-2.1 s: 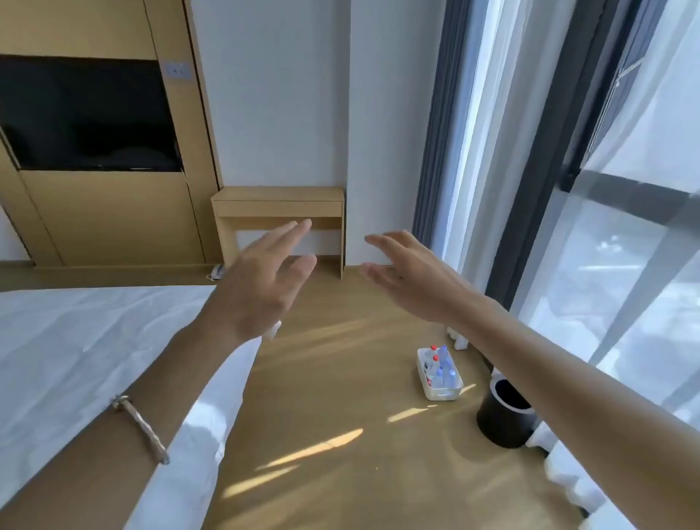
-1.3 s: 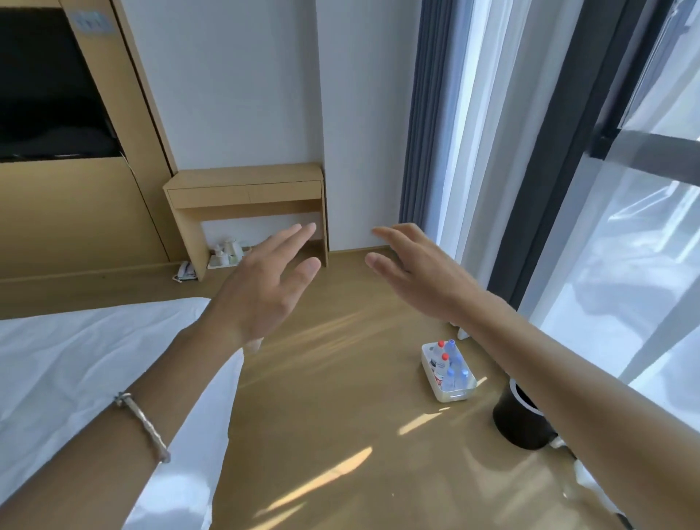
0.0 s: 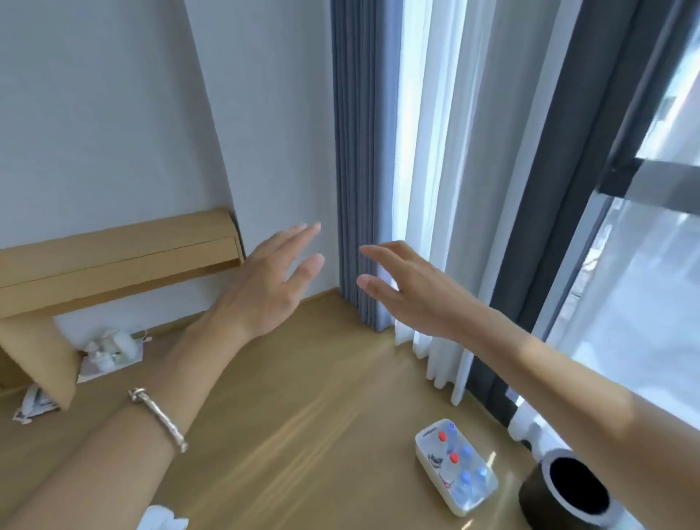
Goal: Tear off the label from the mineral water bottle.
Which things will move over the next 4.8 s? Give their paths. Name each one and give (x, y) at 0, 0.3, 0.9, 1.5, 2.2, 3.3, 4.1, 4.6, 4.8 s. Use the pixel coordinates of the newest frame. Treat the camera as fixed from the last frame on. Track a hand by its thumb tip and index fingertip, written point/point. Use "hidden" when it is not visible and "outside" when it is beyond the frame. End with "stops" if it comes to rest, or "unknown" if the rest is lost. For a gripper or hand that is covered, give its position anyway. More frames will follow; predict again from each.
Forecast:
left hand: (322, 251)/(321, 219) (386, 243)/(391, 218) (487, 218)/(493, 204) (530, 226)/(545, 215) (483, 251)/(500, 247) (451, 417)/(458, 415) (465, 429)/(468, 433) (472, 431)/(477, 436) (464, 423)/(469, 429)
right hand: (359, 272)/(359, 241) (413, 254)/(418, 230) (509, 234)/(515, 220) (567, 244)/(582, 240) (514, 266)/(532, 268) (462, 434)/(469, 436) (470, 451)/(473, 452) (467, 437)/(469, 442) (441, 429)/(446, 430)

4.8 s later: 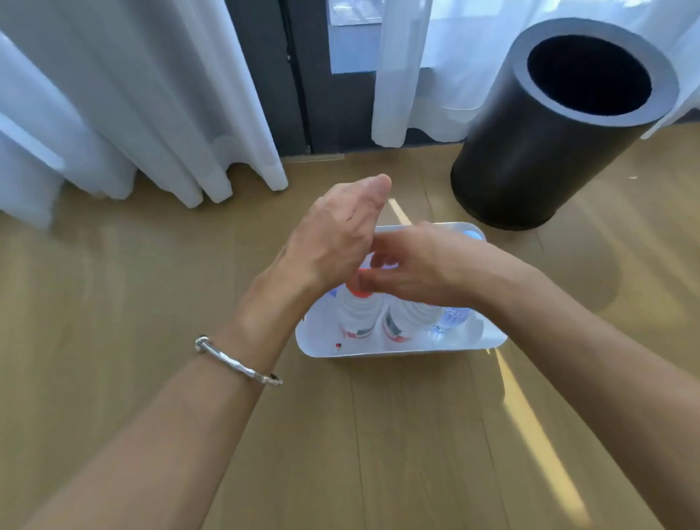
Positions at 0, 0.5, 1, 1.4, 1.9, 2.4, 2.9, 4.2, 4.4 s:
clear water bottle with red cap: (359, 308) (346, 304) (386, 209) (360, 183) (430, 171) (425, 172) (424, 171) (409, 183) (404, 179)
red and white bottle label: (359, 331) (337, 334) (363, 287) (366, 241) (422, 211) (412, 218) (412, 216) (387, 215) (368, 219)
left hand: (383, 178)/(390, 184) (300, 259)/(292, 238) (430, 241)/(396, 157) (352, 94)/(365, 119) (493, 267)/(410, 119) (429, 222)/(402, 131) (416, 216)/(409, 138) (322, 153)/(332, 177) (309, 172)/(321, 174)
right hand: (346, 274)/(347, 258) (335, 275)/(337, 262) (408, 70)/(427, 59) (392, 125)/(317, 165) (412, 127)/(420, 136) (413, 129)/(430, 137) (410, 130)/(427, 141) (430, 127)/(410, 153) (417, 126)/(400, 150)

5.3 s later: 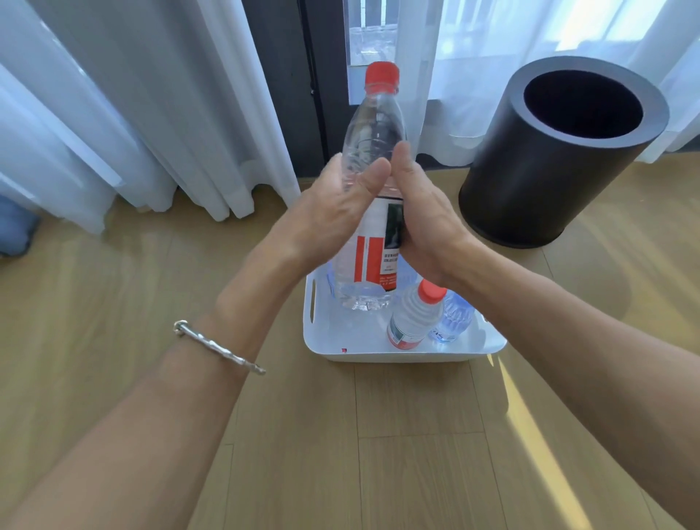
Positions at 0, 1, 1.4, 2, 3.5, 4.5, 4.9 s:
clear water bottle with red cap: (372, 195) (353, 192) (297, 176) (265, 149) (346, 260) (345, 315) (341, 318)
red and white bottle label: (373, 244) (359, 256) (387, 236) (386, 225) (543, 273) (538, 355) (538, 355)
left hand: (395, 157)/(373, 156) (384, 164)/(362, 156) (337, 154)/(287, 131) (300, 103)/(243, 104) (371, 261)/(334, 225) (364, 339)/(349, 294) (379, 301)/(363, 264)
right hand: (391, 145)/(364, 162) (378, 214)/(388, 223) (409, 197)/(412, 207) (416, 201)/(417, 207) (566, 265)/(564, 274) (431, 215)/(444, 233) (405, 296)/(429, 287)

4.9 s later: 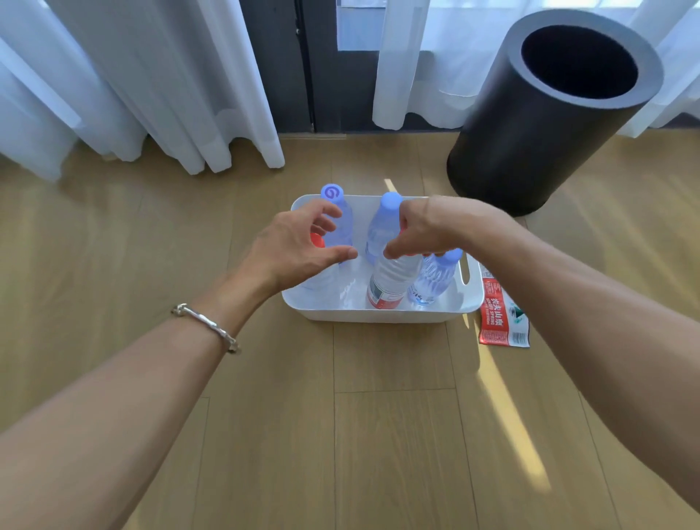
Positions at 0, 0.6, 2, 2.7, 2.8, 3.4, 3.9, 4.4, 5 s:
clear water bottle with red cap: (394, 273) (405, 194) (398, 141) (418, 133) (416, 132) (428, 127) stops
red and white bottle label: (384, 295) (394, 253) (393, 189) (402, 179) (399, 173) (408, 166) (412, 165) (406, 169) (408, 179)
left hand: (358, 253)/(343, 216) (425, 223)/(408, 151) (420, 118)/(410, 124) (408, 117)/(400, 72) (422, 139)/(398, 72) (416, 148)/(406, 84) (411, 169)/(411, 101) (422, 198)/(406, 107) (394, 207)/(404, 126)
right hand: (386, 251)/(409, 243) (388, 130)/(409, 129) (400, 76)/(370, 114) (403, 69)/(393, 100) (403, 68)/(394, 99) (418, 62)/(411, 97) (421, 67)/(414, 100) (420, 69)/(419, 99) (414, 80)/(434, 98)

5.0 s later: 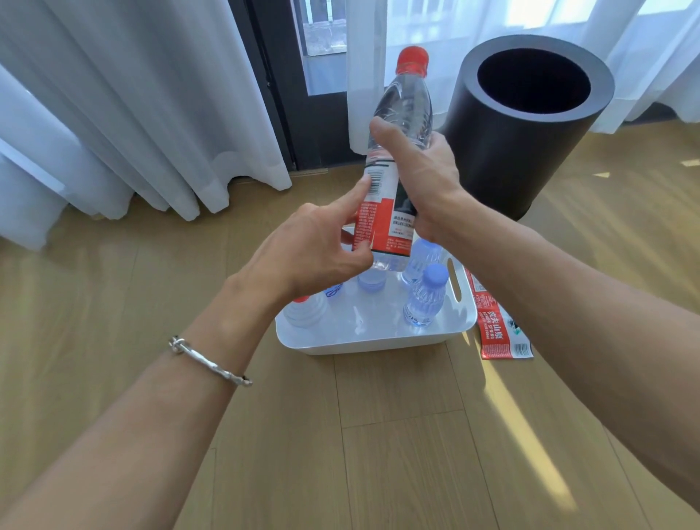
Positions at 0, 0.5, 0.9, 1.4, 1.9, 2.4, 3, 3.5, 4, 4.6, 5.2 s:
clear water bottle with red cap: (396, 164) (399, 161) (399, 164) (401, 166) (395, 167) (385, 169) (379, 172) (376, 170) (388, 161) (384, 162) (386, 153)
red and white bottle label: (385, 210) (388, 207) (389, 207) (391, 209) (384, 209) (375, 213) (372, 221) (353, 215) (378, 209) (358, 213) (359, 212)
left hand: (371, 242)/(370, 166) (382, 242)/(373, 166) (374, 240)/(362, 245) (365, 214)/(346, 233) (393, 222)/(356, 222) (369, 205)/(347, 221) (327, 169)/(336, 215) (301, 168)/(304, 197) (233, 166)/(241, 166) (318, 179)/(313, 191) (195, 166)/(196, 158)
right hand: (374, 123)/(397, 134) (378, 119)/(400, 133) (378, 121)/(401, 136) (381, 124)/(399, 143) (371, 125)/(386, 141) (359, 129)/(377, 143) (352, 135)/(371, 144) (350, 133)/(360, 144) (370, 121)/(370, 138) (365, 125)/(373, 137) (368, 125)/(368, 127)

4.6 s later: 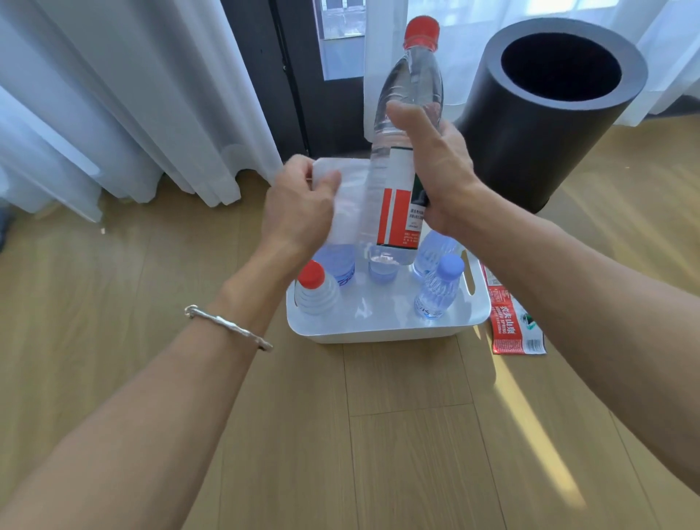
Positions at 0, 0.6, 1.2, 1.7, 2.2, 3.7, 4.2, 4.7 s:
clear water bottle with red cap: (404, 148) (406, 139) (371, 161) (322, 174) (302, 164) (456, 130) (504, 134) (443, 155)
red and white bottle label: (375, 200) (377, 199) (372, 220) (338, 238) (345, 227) (515, 226) (509, 293) (507, 305)
left hand: (336, 163)/(330, 177) (212, 148)/(213, 139) (368, 126)/(377, 150) (332, 125)/(338, 146) (307, 121)/(315, 137) (519, 126)/(440, 89) (552, 135)/(501, 95) (486, 164)/(429, 126)
right hand: (386, 109)/(393, 122) (390, 107)/(388, 112) (355, 116)/(360, 132) (349, 139)/(331, 168) (359, 190)/(357, 198) (547, 195)/(540, 207) (532, 298)/(527, 304) (538, 249)/(538, 258)

